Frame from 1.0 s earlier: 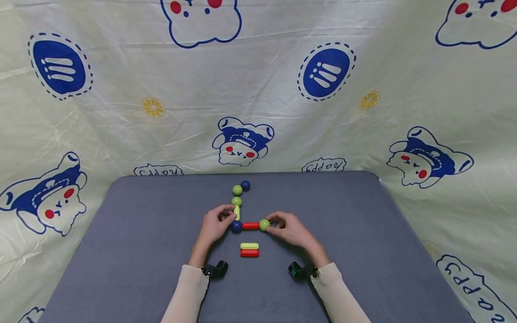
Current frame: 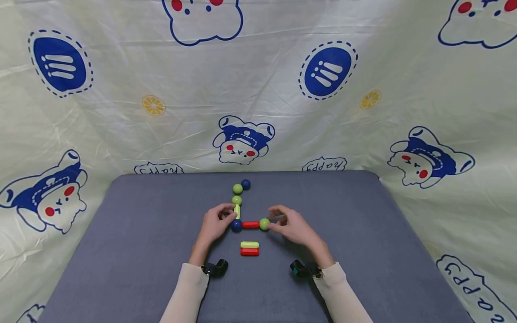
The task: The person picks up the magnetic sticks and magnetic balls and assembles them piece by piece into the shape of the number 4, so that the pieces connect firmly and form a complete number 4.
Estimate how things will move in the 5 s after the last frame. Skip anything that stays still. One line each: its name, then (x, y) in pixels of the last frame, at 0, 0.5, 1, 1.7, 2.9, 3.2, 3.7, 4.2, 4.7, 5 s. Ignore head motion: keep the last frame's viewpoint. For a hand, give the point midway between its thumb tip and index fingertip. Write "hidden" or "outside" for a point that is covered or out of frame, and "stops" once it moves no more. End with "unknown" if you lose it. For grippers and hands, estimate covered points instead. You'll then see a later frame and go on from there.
yellow-green magnetic stick: (250, 244) (250, 244) (245, 245) (245, 237) (256, 216) (260, 211) (265, 202) (265, 206) (264, 209) (263, 210)
right hand: (276, 217) (260, 233) (254, 244) (252, 233) (263, 211) (267, 205) (274, 197) (274, 200) (272, 203) (271, 205)

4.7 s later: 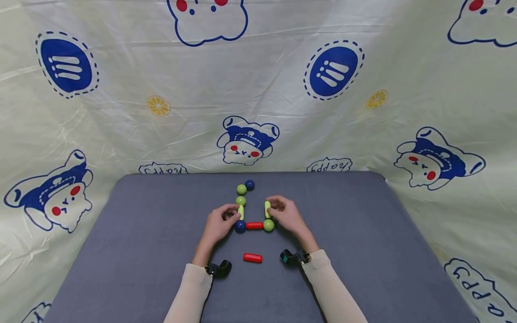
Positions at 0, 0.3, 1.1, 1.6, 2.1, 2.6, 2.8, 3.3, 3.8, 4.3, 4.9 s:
blue magnetic ball: (250, 185) (250, 185) (250, 185) (250, 185) (250, 185) (250, 185) (250, 186) (250, 185) (249, 185) (255, 187) (263, 188)
right hand: (276, 204) (275, 205) (276, 206) (276, 199) (269, 187) (262, 182) (261, 181) (260, 181) (258, 183) (264, 185) (272, 187)

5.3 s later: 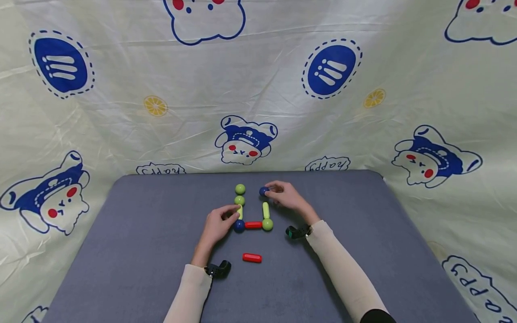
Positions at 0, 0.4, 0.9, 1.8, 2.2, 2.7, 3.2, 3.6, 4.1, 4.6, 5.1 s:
right hand: (274, 190) (274, 194) (275, 196) (275, 197) (275, 197) (276, 198) (282, 206) (283, 216) (269, 239) (260, 253) (259, 257)

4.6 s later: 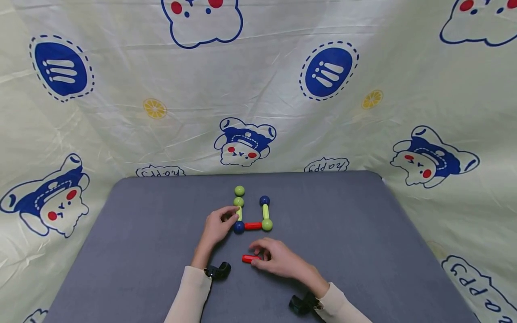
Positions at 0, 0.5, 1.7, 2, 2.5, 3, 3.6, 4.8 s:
red magnetic stick: (251, 259) (250, 260) (253, 254) (258, 249) (266, 245) (272, 238) (273, 234) (269, 237)
right hand: (259, 254) (258, 258) (262, 253) (267, 249) (274, 244) (281, 237) (282, 233) (277, 236)

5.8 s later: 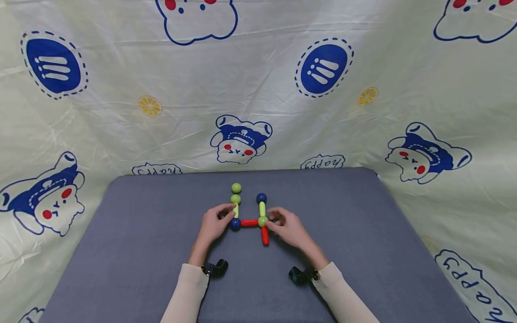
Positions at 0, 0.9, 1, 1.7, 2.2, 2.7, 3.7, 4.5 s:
green magnetic ball: (236, 188) (236, 188) (236, 188) (236, 188) (230, 188) (220, 187) (239, 220) (254, 236)
left hand: (245, 209) (241, 204) (240, 201) (245, 183) (239, 185) (231, 186) (248, 219) (262, 234)

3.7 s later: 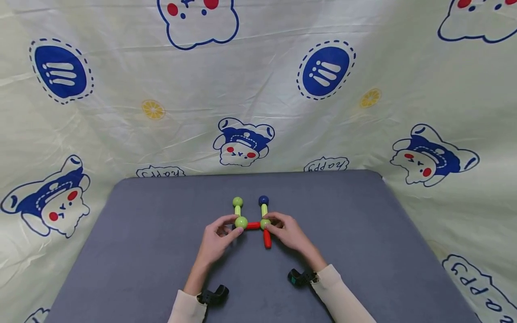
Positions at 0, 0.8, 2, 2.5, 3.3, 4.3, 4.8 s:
green magnetic ball: (241, 223) (256, 239) (266, 252) (267, 252) (270, 252) (270, 252) (271, 248)
left hand: (250, 222) (264, 237) (275, 250) (277, 250) (280, 250) (248, 223) (248, 219)

